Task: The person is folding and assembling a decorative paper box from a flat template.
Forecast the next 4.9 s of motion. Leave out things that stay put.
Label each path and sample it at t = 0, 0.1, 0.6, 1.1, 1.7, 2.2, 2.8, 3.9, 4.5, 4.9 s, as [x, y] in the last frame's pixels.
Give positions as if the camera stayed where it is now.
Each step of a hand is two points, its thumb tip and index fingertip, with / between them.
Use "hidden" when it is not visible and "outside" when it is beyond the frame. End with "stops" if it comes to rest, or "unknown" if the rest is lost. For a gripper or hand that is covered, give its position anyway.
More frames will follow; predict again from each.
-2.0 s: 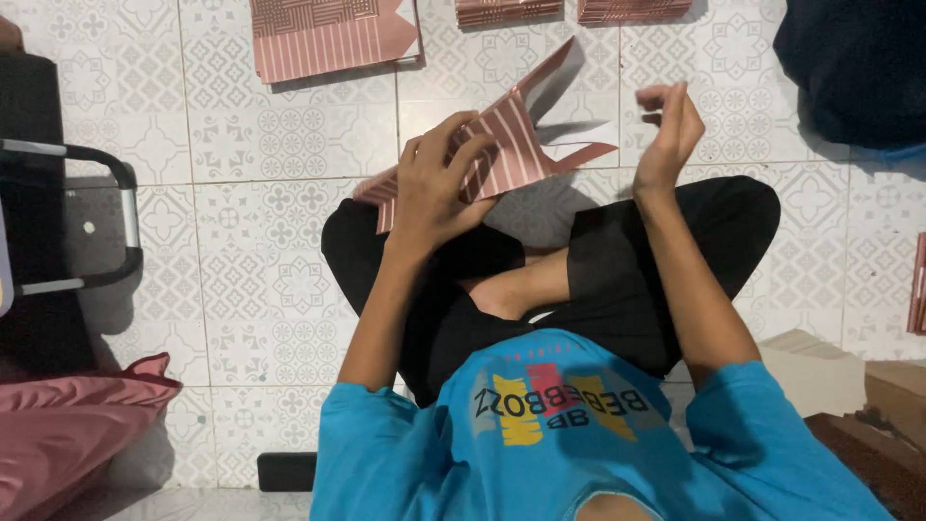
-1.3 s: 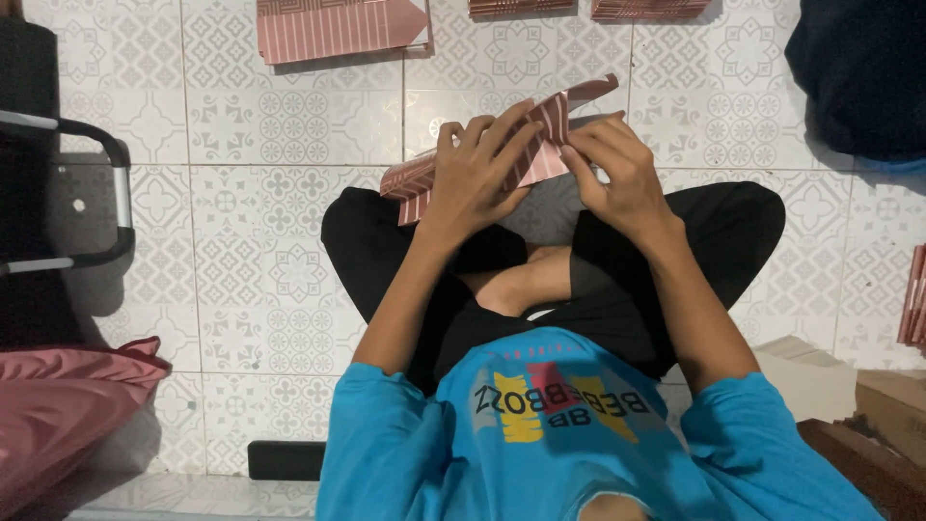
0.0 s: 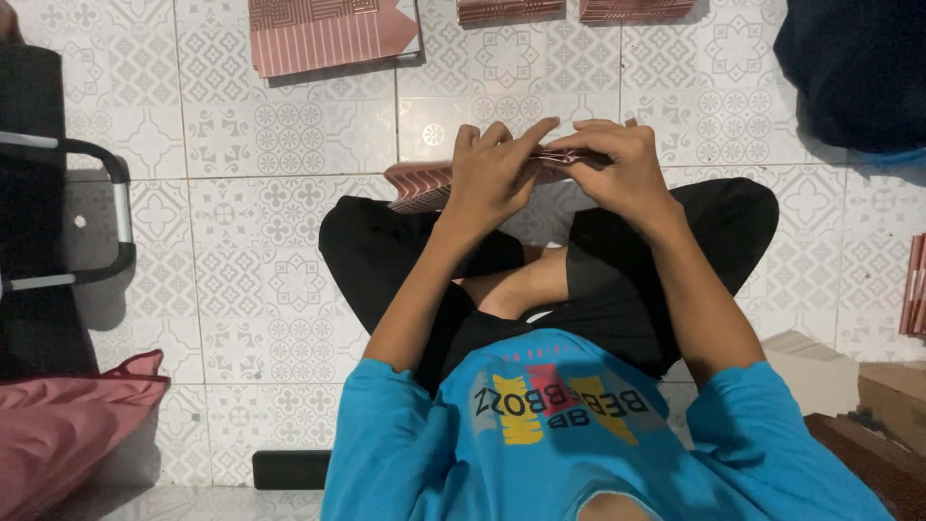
pink patterned paper box template: [495, 172] [493, 172] [492, 173] [525, 78] [519, 85] [517, 117] [516, 122] [520, 118] [520, 120] [515, 113]
left hand: [536, 164]/[552, 117] [532, 154]/[547, 117] [544, 151]/[536, 153] [524, 124]/[475, 98] [474, 148]/[455, 132] [481, 183]/[485, 163] [488, 158]/[485, 150] [506, 152]/[509, 126] [502, 157]/[502, 125] [505, 154]/[497, 122]
right hand: [551, 158]/[552, 147] [554, 164]/[552, 149] [558, 157]/[555, 144] [621, 96]/[630, 82] [559, 138]/[585, 119] [543, 189]/[539, 150] [551, 156]/[553, 153] [552, 142]/[541, 119] [510, 158]/[534, 116] [543, 131]/[537, 100]

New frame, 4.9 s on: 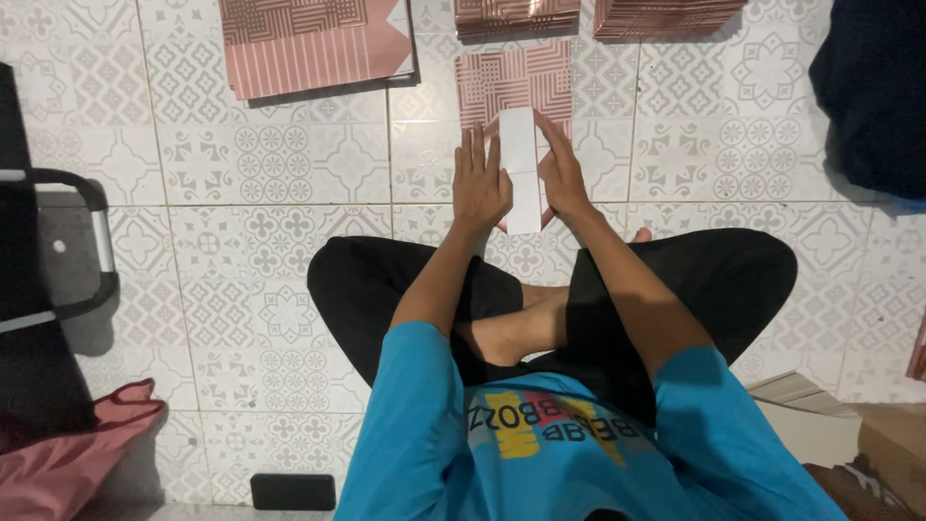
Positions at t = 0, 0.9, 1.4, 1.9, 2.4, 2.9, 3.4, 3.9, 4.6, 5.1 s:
left hand: [503, 170]/[495, 134] [493, 164]/[492, 145] [504, 205]/[501, 166] [500, 201]/[496, 170] [493, 201]/[495, 174] [496, 211]/[510, 189] [520, 246]/[513, 184] [519, 227]/[509, 188] [506, 187]/[515, 166] [507, 182]/[513, 173]
right hand: [546, 150]/[539, 116] [545, 149]/[538, 133] [553, 178]/[543, 165] [515, 194]/[505, 168] [534, 198]/[537, 155] [554, 207]/[545, 177] [559, 255]/[536, 199] [557, 227]/[557, 176] [561, 184]/[560, 160] [541, 193]/[523, 163]

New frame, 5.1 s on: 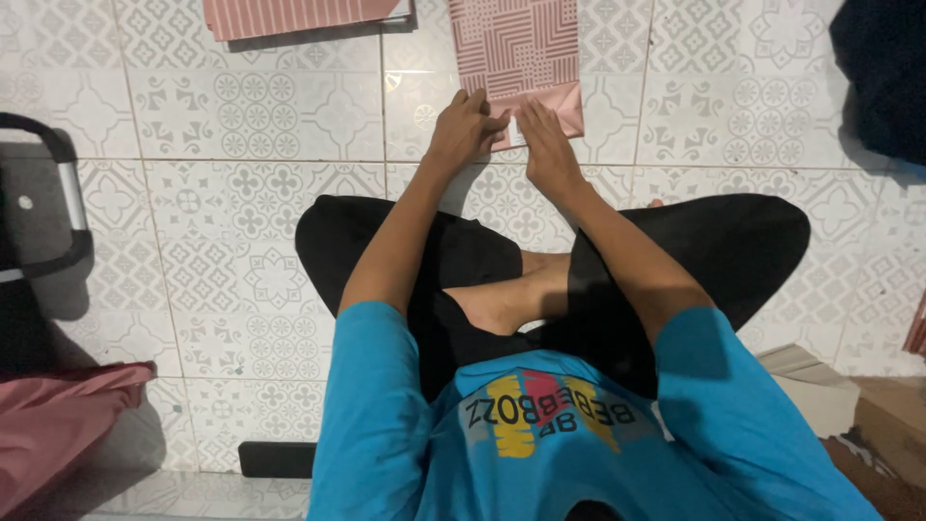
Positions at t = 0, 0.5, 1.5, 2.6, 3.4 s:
pink patterned paper box template: [517, 64] [516, 64] [508, 56] [532, 65] outside
left hand: [499, 132]/[505, 122] [502, 129]/[501, 123] [485, 153]/[496, 111] [525, 141]/[541, 142] outside
right hand: [534, 144]/[516, 110] [490, 152]/[522, 93] [581, 133]/[620, 40] [519, 159]/[521, 136] outside

